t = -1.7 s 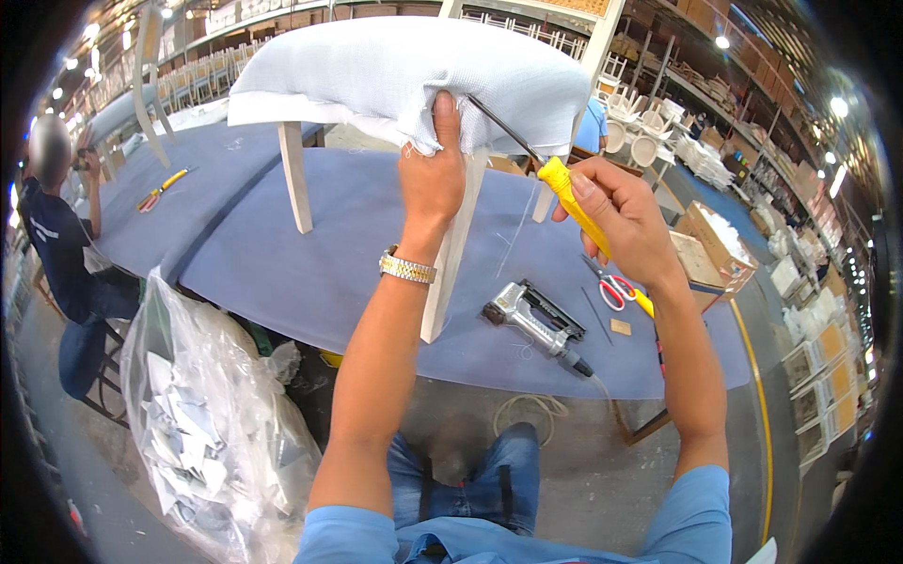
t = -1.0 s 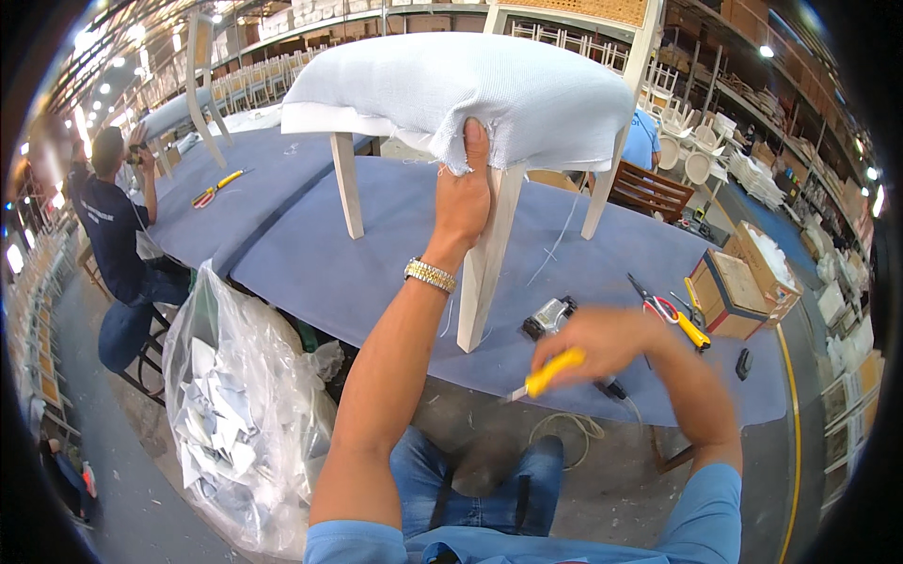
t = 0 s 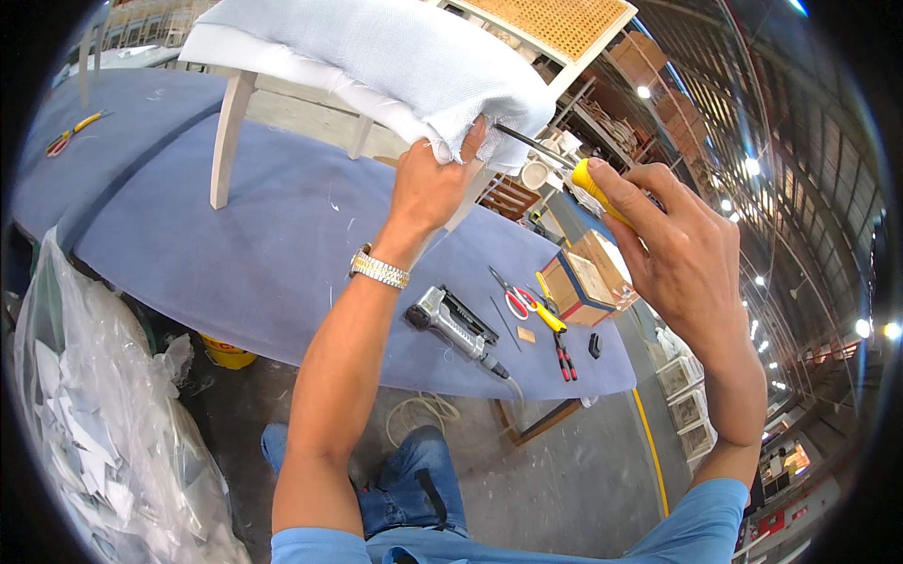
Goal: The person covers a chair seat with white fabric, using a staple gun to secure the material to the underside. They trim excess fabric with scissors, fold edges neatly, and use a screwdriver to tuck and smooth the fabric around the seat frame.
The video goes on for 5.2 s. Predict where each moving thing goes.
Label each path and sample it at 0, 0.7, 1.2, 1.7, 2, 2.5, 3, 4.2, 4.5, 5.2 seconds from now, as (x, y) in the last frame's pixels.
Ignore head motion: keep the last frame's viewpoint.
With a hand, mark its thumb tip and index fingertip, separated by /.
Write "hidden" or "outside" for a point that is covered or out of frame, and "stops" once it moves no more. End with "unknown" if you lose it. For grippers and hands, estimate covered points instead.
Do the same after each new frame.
yellow-handled screwdriver: (586, 175) (585, 180) (576, 191) (572, 198) (560, 193) (536, 190) (483, 343) (568, 171) (560, 194) (561, 174)
left hand: (482, 126)/(472, 133) (487, 132)/(478, 139) (480, 124)/(468, 129) (474, 120)/(454, 120) (469, 119)/(457, 120) (465, 121)/(449, 118) (464, 122)/(451, 121) (476, 133)/(467, 147) (481, 138)/(472, 158) (478, 134)/(469, 150)
right hand: (618, 218)/(603, 175) (617, 219)/(598, 174) (588, 225)/(587, 183) (580, 228)/(584, 188) (580, 218)/(570, 185) (554, 202)/(530, 185) (494, 352)/(479, 334) (617, 216)/(596, 179) (594, 239)/(582, 214) (619, 225)/(579, 178)

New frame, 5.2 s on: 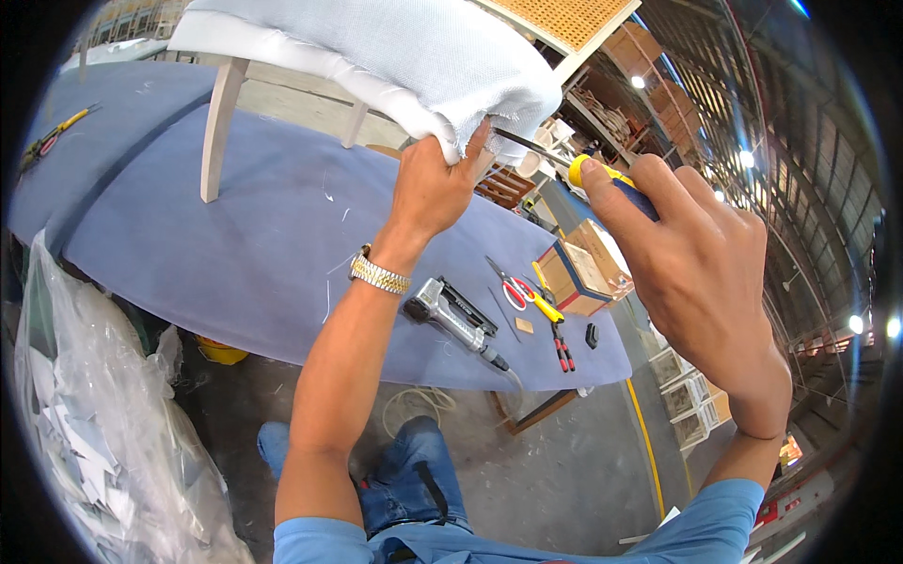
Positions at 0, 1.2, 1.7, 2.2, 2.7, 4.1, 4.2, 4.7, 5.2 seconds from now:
yellow-handled screwdriver: (580, 171) (584, 179) (590, 191) (585, 201) (592, 207) (574, 203) (576, 205) (571, 200) (555, 209)
left hand: (487, 124)/(475, 140) (487, 133)/(473, 147) (491, 141)/(478, 157) (484, 129)/(474, 137) (488, 132)/(478, 138) (485, 127)/(474, 125) (481, 125)/(468, 130) (476, 129)/(465, 137) (471, 125)/(455, 151)
right hand: (637, 226)/(600, 176) (642, 238)/(597, 184) (618, 222)/(606, 181) (617, 251)/(599, 203) (620, 252)/(604, 206) (583, 236)/(588, 200) (585, 237)/(589, 201) (583, 231)/(588, 197) (585, 212)/(548, 223)

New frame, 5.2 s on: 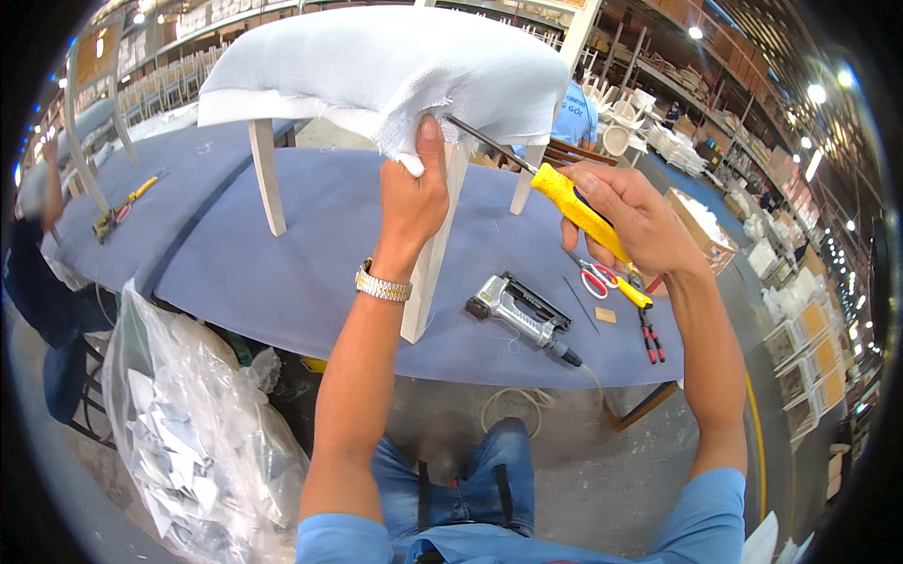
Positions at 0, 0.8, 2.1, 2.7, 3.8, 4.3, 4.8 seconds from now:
yellow-handled screwdriver: (549, 182) (495, 391) (525, 137) (494, 151) (570, 167) (511, 149) (568, 154)
left hand: (433, 122)/(443, 149) (421, 126)/(433, 159) (451, 122)/(462, 128) (465, 133)/(474, 139) (453, 127)/(457, 132) (452, 129)/(459, 136) (457, 132)/(460, 128)
right hand: (581, 177)/(550, 199) (509, 393)/(488, 376) (590, 183)/(534, 128) (568, 207)/(492, 142) (588, 199)/(587, 155) (547, 184)/(521, 132) (597, 191)/(574, 142)

